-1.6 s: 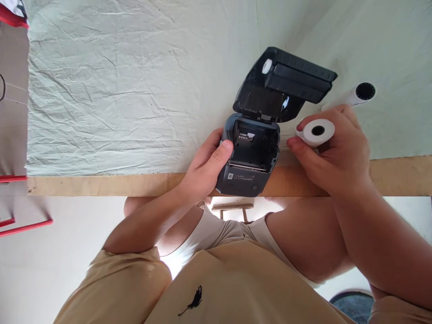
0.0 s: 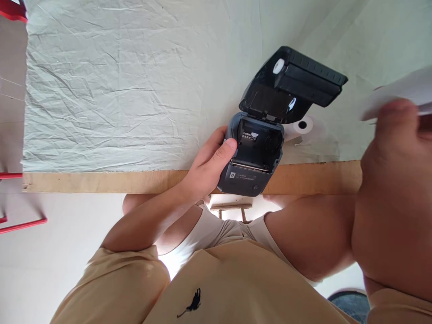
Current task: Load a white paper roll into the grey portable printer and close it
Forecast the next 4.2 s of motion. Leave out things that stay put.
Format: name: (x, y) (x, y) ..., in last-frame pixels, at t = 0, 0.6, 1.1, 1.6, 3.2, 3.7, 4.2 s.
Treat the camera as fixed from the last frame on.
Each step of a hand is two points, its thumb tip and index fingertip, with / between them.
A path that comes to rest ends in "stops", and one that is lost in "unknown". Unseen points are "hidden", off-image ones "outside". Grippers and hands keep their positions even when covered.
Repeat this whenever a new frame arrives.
white paper roll with wide black core: hidden (265, 142) (251, 150) (251, 168) (241, 175) stops
left hand: (245, 130)/(245, 140) (238, 138)/(245, 142) (255, 164)/(238, 115) (250, 170)/(232, 114) (229, 120)/(237, 140) (237, 139)/(239, 144) (239, 151)/(244, 140)

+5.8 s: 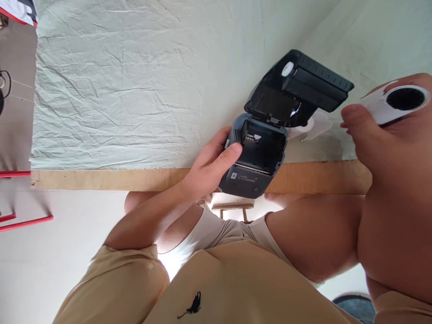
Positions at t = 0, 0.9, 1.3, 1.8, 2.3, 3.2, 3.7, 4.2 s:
white paper roll with narrow core: (302, 128) (303, 127) (302, 130) (304, 132) (287, 137) (252, 146) (255, 154) (253, 172)
left hand: (250, 137)/(251, 138) (249, 137)/(250, 139) (253, 138)/(250, 140) (248, 137)/(250, 138) (244, 133)/(245, 138) (249, 156)/(245, 129) (255, 175)/(238, 110) (249, 179)/(237, 110)

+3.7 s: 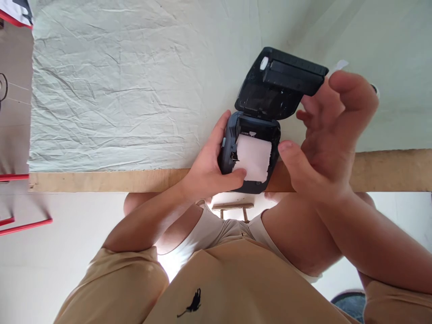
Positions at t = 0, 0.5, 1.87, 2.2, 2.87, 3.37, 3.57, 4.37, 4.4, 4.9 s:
grey portable printer: (251, 146) (252, 149) (251, 150) (253, 149) (256, 151) (258, 153) (254, 147) (251, 143) stops
white paper roll with narrow core: (254, 153) (252, 171) (244, 176) (244, 176) (244, 176) (263, 158) (283, 155) (296, 128) (294, 127) (291, 130)
right hand: (279, 144)/(306, 78) (270, 152)/(271, 116) (256, 174)/(261, 121) (253, 171)/(262, 122) (278, 143)/(284, 161) (266, 161)/(256, 151) (275, 163)/(273, 151) (276, 140)/(281, 122) (274, 142)/(280, 120) (331, 108)/(390, 75)

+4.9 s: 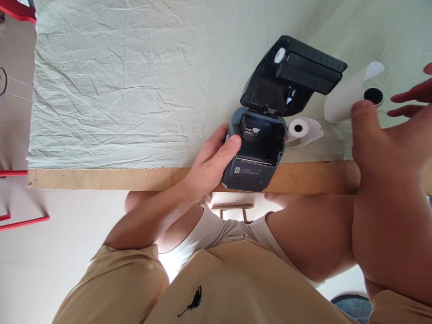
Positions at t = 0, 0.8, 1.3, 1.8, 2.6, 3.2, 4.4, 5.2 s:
white paper roll with wide black core: (362, 101) (336, 111) (351, 100) (309, 156) (259, 145) (256, 169) (251, 172) (251, 172)
left hand: (247, 127)/(247, 142) (247, 127)/(248, 142) (248, 128)/(248, 142) (244, 128)/(247, 140) (256, 161)/(242, 111) (252, 176)/(240, 111) (236, 119)/(246, 134) (248, 148)/(249, 130)
right hand: (335, 110)/(394, 78) (309, 125)/(320, 98) (325, 119)/(378, 58) (271, 162)/(270, 141) (262, 165)/(254, 165) (311, 148)/(300, 123) (267, 161)/(272, 125) (292, 151)/(295, 132)

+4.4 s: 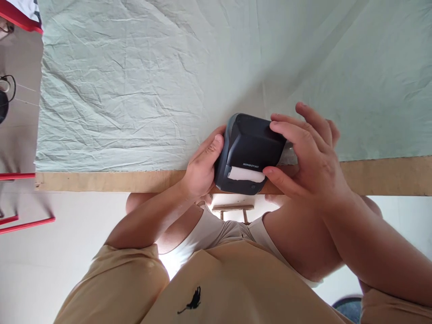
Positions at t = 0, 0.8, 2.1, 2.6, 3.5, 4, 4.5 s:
white paper roll with narrow core: (289, 151) (289, 151) (289, 151) (289, 151) (291, 132) (306, 129) (267, 152)
white paper roll with wide black core: (246, 175) (246, 175) hidden (358, 102) (343, 107) stops
left hand: (229, 125)/(241, 138) (241, 152)/(244, 133) (233, 150)/(240, 130) unknown
right hand: (261, 164)/(265, 130) (283, 155)/(285, 137) unknown

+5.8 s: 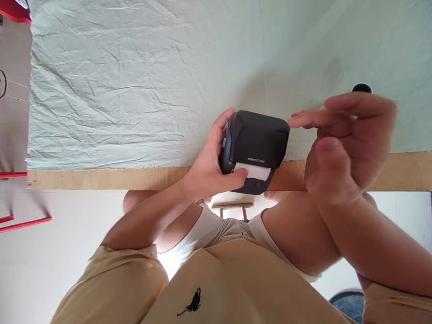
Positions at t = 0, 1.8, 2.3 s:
left hand: (242, 184)/(233, 109) (239, 126)/(245, 135) (242, 138)/(250, 132)
right hand: (317, 142)/(314, 96) (269, 155)/(274, 126) (292, 139)/(304, 128)

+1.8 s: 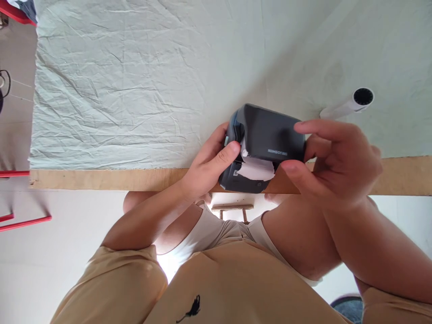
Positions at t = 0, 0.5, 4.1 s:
white paper roll with wide black core: (351, 103) (351, 103) (257, 149)
left hand: (242, 129)/(247, 137) (245, 141)/(252, 135) (247, 161)/(244, 113)
right hand: (271, 158)/(277, 129) (294, 142)/(307, 132) (256, 160)/(248, 168)

